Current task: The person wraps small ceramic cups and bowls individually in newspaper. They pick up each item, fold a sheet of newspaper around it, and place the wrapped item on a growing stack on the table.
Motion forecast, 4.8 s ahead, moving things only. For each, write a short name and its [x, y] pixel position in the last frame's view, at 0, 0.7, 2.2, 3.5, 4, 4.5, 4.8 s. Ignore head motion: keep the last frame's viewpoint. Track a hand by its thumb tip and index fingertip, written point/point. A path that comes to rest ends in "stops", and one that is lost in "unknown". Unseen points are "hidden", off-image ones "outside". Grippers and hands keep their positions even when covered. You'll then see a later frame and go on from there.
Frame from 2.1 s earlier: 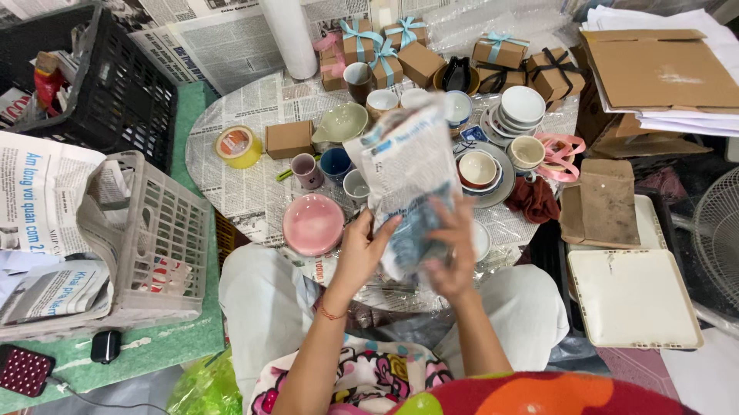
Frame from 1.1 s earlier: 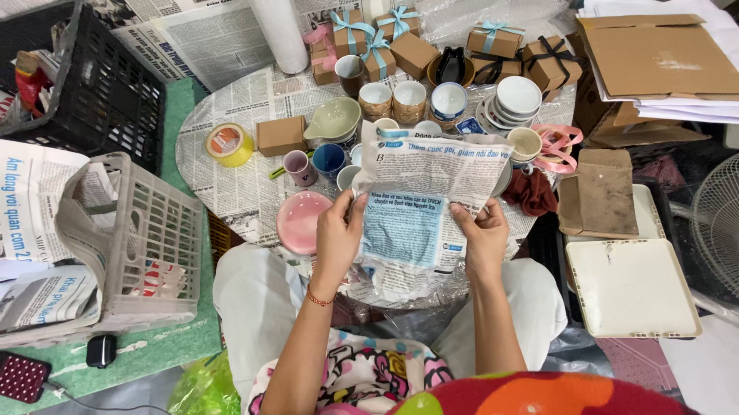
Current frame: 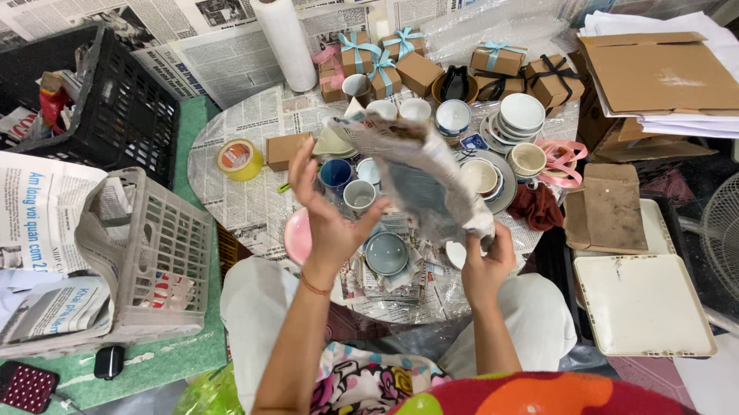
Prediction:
newspaper sheet with blue panel: [418, 175] [426, 207] [396, 240] [388, 215] [387, 202] [429, 261] [418, 275]
left hand: [390, 200]/[313, 156] [343, 157]/[323, 166] [341, 196]/[317, 168] [325, 202]/[322, 196] [320, 202]/[316, 193] [333, 210]/[354, 185] [390, 237]/[391, 216]
right hand: [470, 231]/[480, 220] [511, 229]/[524, 215] [503, 222]/[487, 207] [475, 236]/[478, 208] [462, 230]/[476, 212] [485, 221]/[480, 209] [468, 240]/[461, 232]

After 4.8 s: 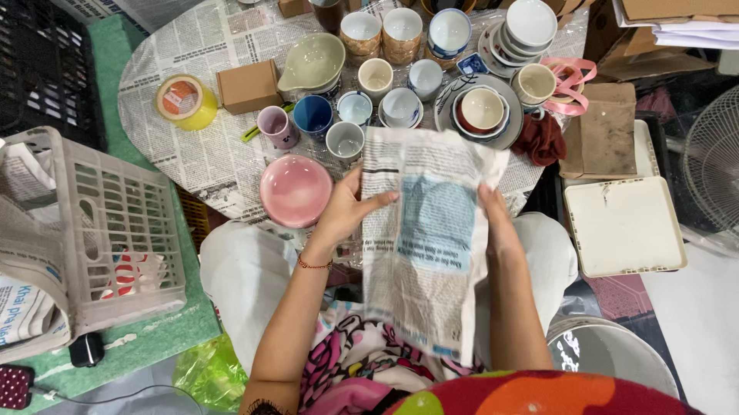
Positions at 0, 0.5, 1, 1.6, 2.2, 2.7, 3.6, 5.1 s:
newspaper sheet with blue panel: [425, 236] [418, 249] [410, 238] [407, 208] [407, 215] [403, 211] [408, 204] [411, 193]
left hand: [393, 198]/[389, 170] [338, 219]/[363, 205] [380, 212]/[365, 188] [372, 209]/[370, 175] [362, 227]/[366, 176] [356, 199]/[362, 195] [361, 193]/[361, 157] [394, 226]/[378, 173]
right hand: [478, 191]/[468, 181] [462, 214]/[464, 217] [460, 194]/[464, 205] [447, 205]/[456, 171] [447, 209]/[449, 192] [441, 212]/[436, 203] [455, 197]/[457, 178] [415, 202]/[421, 183]

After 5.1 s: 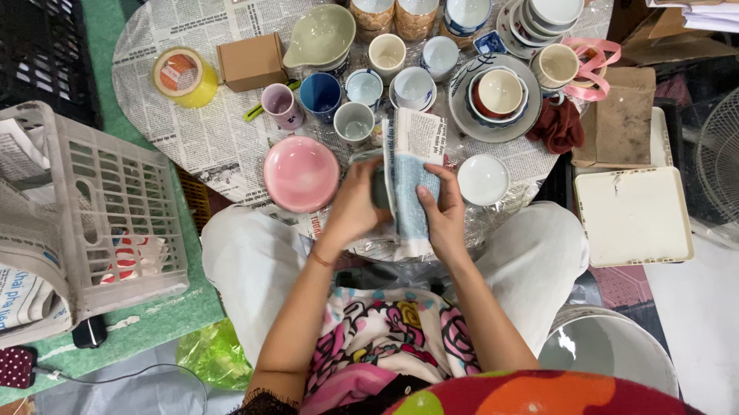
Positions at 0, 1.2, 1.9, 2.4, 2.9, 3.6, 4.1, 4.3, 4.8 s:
newspaper sheet with blue panel: [415, 179] [390, 175] [402, 183] [408, 187] [414, 185] [409, 220] [223, 55] outside outside
small blue-grey ceramic dish: [380, 189] [493, 182] [484, 178] stops
stack of folded newspaper pieces: [372, 167] [372, 167] [372, 167] [372, 167] [378, 179] [409, 163] [239, 30] [174, 7] outside
left hand: [396, 213]/[379, 157] [487, 202]/[524, 152] [374, 202]/[338, 181] [368, 192]/[356, 180] [381, 180]/[349, 176] [392, 212]/[379, 166] [203, 69]/[204, 50] [136, 2]/outside outside
right hand: [418, 189]/[425, 168] [391, 197]/[397, 176] [401, 194]/[430, 152] [409, 201]/[437, 163] [412, 200]/[436, 172] [421, 212]/[428, 194] [229, 43]/[257, 20] outside outside

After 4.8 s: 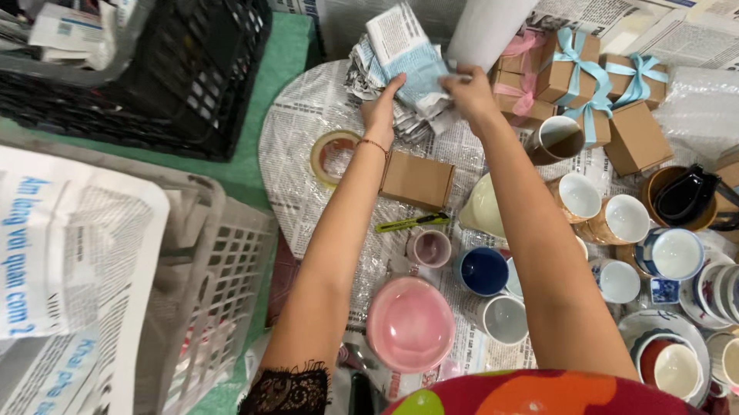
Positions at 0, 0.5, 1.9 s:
stack of folded newspaper pieces: [393, 78] [395, 73] [444, 193]
left hand: [404, 78]/[393, 86] [409, 55]/[328, 60] [457, 371]/[461, 346]
right hand: [442, 81]/[457, 73] [458, 53]/[485, 37] outside

